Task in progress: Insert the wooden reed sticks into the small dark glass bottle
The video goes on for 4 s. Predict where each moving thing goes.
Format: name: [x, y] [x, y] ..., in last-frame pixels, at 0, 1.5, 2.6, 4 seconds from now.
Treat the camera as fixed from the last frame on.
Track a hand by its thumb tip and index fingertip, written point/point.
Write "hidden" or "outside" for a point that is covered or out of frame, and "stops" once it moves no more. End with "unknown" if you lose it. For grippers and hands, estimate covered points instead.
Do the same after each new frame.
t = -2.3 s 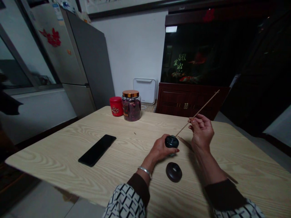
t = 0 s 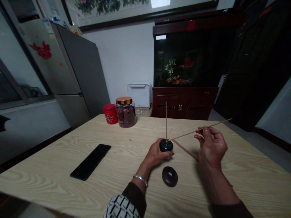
wooden reed stick: [200, 130] [166, 127] stops
wooden reed stick: hidden [189, 153] [208, 125] [179, 125]
right hand: [205, 127]/[207, 128] [192, 153]/[191, 154] [202, 126]/[205, 128] [191, 153]/[192, 156]

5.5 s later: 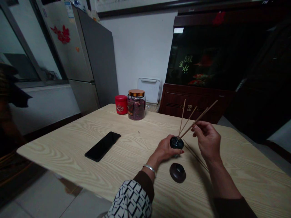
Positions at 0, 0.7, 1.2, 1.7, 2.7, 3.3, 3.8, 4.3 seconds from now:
wooden reed stick: hidden [197, 158] [196, 158] [201, 152] [207, 123] [179, 110] stops
wooden reed stick: hidden hidden hidden [202, 165] [202, 165] [198, 161] [200, 156] [224, 127]
right hand: [193, 125]/[194, 125] [200, 160]/[199, 159] [200, 159]/[197, 158] [203, 152]/[203, 154] [198, 129]/[199, 130] [198, 157]/[200, 159] [200, 156]/[202, 159] [211, 132]/[213, 130]

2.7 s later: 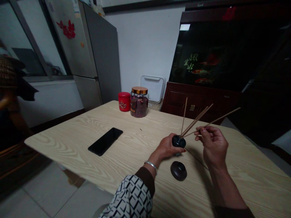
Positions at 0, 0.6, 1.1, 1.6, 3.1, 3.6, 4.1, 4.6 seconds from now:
small dark glass bottle: [179, 142] [179, 142] [179, 142] [179, 142] [178, 135] [179, 131] stops
wooden reed stick: [211, 123] [184, 109] stops
wooden reed stick: [200, 162] [200, 161] [202, 155] [230, 127] [197, 112] stops
left hand: [186, 152]/[179, 138] [186, 152]/[180, 138] [186, 152]/[180, 139] [186, 152]/[180, 138] [173, 148]/[170, 130] [172, 142]/[172, 134] [223, 86]/[203, 38] [184, 137]/[175, 99]
right hand: [201, 128]/[203, 129] [200, 157]/[202, 159] [202, 156]/[204, 159] [215, 132]/[217, 130] [176, 135]/[180, 128] [187, 142]/[186, 137] outside [271, 143]/[258, 108]

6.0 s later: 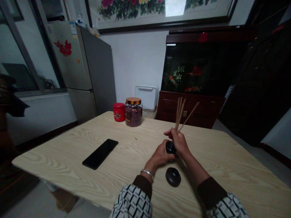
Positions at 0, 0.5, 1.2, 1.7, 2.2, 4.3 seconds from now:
small dark glass bottle: [171, 148] [171, 148] [171, 148] [171, 148] [171, 148] [175, 157]
round dark lid: [173, 177] [173, 177] [183, 150] [173, 139] [171, 138] [175, 143]
left hand: [178, 157]/[172, 144] [178, 158]/[172, 144] [177, 158]/[173, 144] [178, 159]/[172, 143] [177, 158]/[174, 148] [170, 153]/[160, 160]
right hand: [173, 126]/[168, 132] [200, 160]/[201, 160] [178, 155]/[178, 141] [172, 141]/[175, 138] [164, 140]/[172, 135] [193, 149]/[195, 166]

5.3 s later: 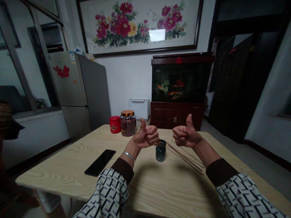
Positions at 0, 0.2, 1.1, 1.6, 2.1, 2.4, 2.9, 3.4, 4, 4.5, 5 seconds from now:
round dark lid: [161, 143] [161, 143] [160, 141] [162, 142] [162, 141] [167, 137] [174, 163] stops
wooden reed stick: hidden hidden hidden hidden hidden hidden [185, 151] [186, 150] [177, 124] [173, 125] [168, 130]
left hand: [143, 116]/[147, 133] [144, 131]/[148, 137] [167, 155]/[163, 148] stops
right hand: [189, 114]/[185, 134] [172, 129]/[173, 142] [157, 144]/[161, 141] [162, 150]/[154, 138] [165, 145]/[156, 140] [166, 140]/[168, 131] [174, 163]/[174, 156] [189, 151]/[190, 154] [175, 130]/[176, 128] [168, 133]/[168, 132] [162, 141]/[163, 142]

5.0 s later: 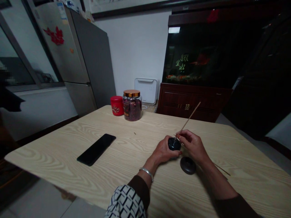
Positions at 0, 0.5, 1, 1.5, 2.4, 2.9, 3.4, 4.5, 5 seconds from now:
wooden reed stick: hidden [197, 152] [197, 150] [212, 124] [193, 124] stops
wooden reed stick: hidden hidden hidden hidden hidden [195, 153] [211, 129] [188, 120] [188, 120]
right hand: [177, 135]/[177, 135] [197, 147]/[197, 149] [195, 146]/[196, 146] [209, 127]/[210, 126] [189, 131]/[187, 133] [195, 148]/[195, 151] [211, 130]/[212, 129] [188, 136]/[189, 138] [195, 152]/[196, 155]

